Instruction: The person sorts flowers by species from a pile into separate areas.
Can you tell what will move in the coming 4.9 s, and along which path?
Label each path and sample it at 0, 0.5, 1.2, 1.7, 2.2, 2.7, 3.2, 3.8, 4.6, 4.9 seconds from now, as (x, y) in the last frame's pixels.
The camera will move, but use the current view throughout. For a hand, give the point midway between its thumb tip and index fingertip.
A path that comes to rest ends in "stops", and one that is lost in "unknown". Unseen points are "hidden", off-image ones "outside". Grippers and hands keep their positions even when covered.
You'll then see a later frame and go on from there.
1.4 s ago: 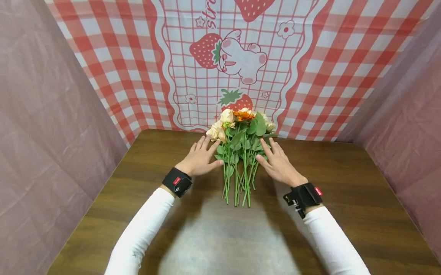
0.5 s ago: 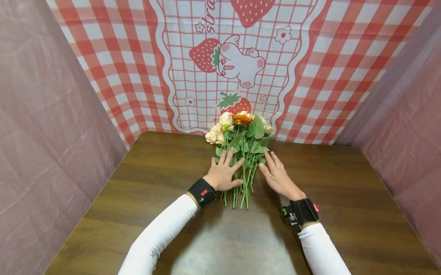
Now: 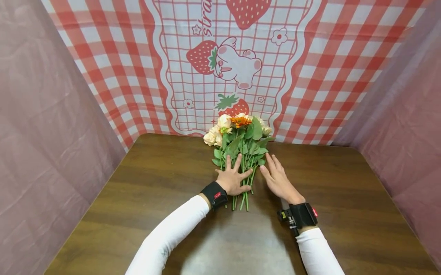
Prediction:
bunch of mixed flowers: (238, 150) (239, 151) (237, 151) (234, 152) (226, 153) (215, 155) (204, 156) (194, 156) (184, 155) (180, 156)
orange sunflower: (240, 140) (241, 143) (241, 145) (236, 147) (229, 148) (217, 150) (205, 151) (194, 151) (184, 151) (180, 151)
left hand: (256, 177) (256, 179) (254, 180) (249, 180) (242, 180) (231, 181) (219, 181) (209, 181) (199, 180) (195, 180)

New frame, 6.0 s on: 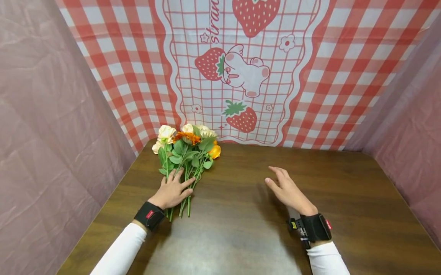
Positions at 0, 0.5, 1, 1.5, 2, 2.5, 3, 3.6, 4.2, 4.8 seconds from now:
orange sunflower: (185, 156) (186, 155) (181, 156) (177, 156) (177, 157) (177, 157) (176, 158) (179, 149) (200, 137) (236, 156)
left hand: (198, 184) (202, 183) (195, 182) (191, 182) (185, 183) (169, 181) (168, 186) (171, 175) (204, 170) (242, 191)
right hand: (271, 173) (272, 173) (273, 172) (274, 172) (272, 173) (269, 174) (270, 174) (266, 174) (251, 179) (238, 187)

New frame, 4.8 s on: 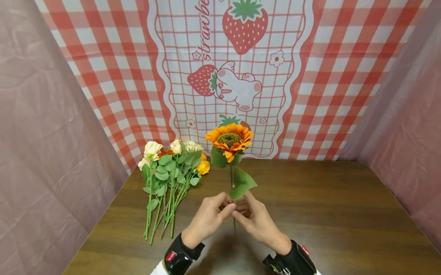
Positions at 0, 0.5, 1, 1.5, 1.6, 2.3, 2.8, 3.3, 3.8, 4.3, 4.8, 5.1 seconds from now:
orange sunflower: (232, 170) (242, 166) (299, 150) (318, 162) (315, 166) (318, 187) (319, 190) (299, 179) stops
cream rose: (174, 175) (174, 175) (174, 175) (174, 175) (174, 175) (174, 175) (174, 175) (174, 175) (174, 175) (173, 171) (173, 168) (173, 164)
left hand: (238, 206) (234, 195) (214, 183) (209, 181) (209, 181) (209, 182) (206, 183) (185, 183) (177, 198) (172, 196) (174, 193) (174, 190)
right hand: (235, 202) (245, 191) (288, 176) (319, 188) (321, 193) (331, 215) (331, 221) (327, 195) (314, 189) (307, 191) (303, 192) (301, 192)

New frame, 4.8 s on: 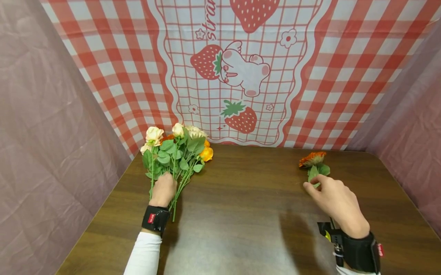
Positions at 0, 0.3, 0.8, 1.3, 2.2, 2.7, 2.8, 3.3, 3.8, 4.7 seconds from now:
cream rose: (175, 157) (175, 152) (178, 144) (196, 127) (257, 165) (264, 171) (264, 174) (265, 184) (266, 189) (270, 185)
left hand: (176, 182) (176, 178) (181, 174) (200, 173) (251, 207) (237, 191) (231, 186) (211, 175) (201, 171) (177, 181)
right hand: (309, 184) (308, 184) (304, 184) (281, 180) (254, 188) (264, 188) (267, 189) (269, 198) (271, 205) (269, 201)

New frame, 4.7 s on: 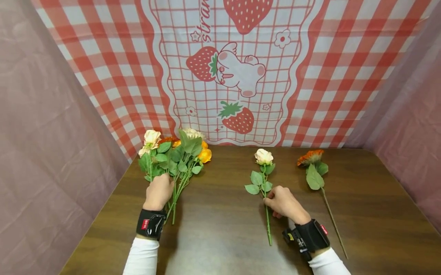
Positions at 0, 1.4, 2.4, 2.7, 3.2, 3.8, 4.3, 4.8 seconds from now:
cream sunflower: (185, 157) (185, 155) (183, 141) (189, 125) (230, 118) (277, 153) (284, 146) (338, 128)
left hand: (176, 183) (175, 184) (178, 177) (186, 171) (219, 178) (248, 200) (244, 194) (240, 189)
right hand: (268, 201) (266, 193) (264, 193) (259, 190) (248, 186) (251, 189) (264, 181) (319, 163)

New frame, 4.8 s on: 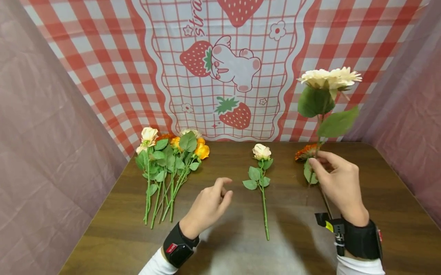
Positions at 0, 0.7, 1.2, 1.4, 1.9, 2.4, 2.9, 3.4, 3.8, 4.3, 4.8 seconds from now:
cream sunflower: (322, 121) hidden hidden hidden (348, 179) stops
left hand: (236, 186) (233, 185) (233, 184) (231, 184) (211, 174) (178, 183) (176, 189) (177, 187) (176, 186) stops

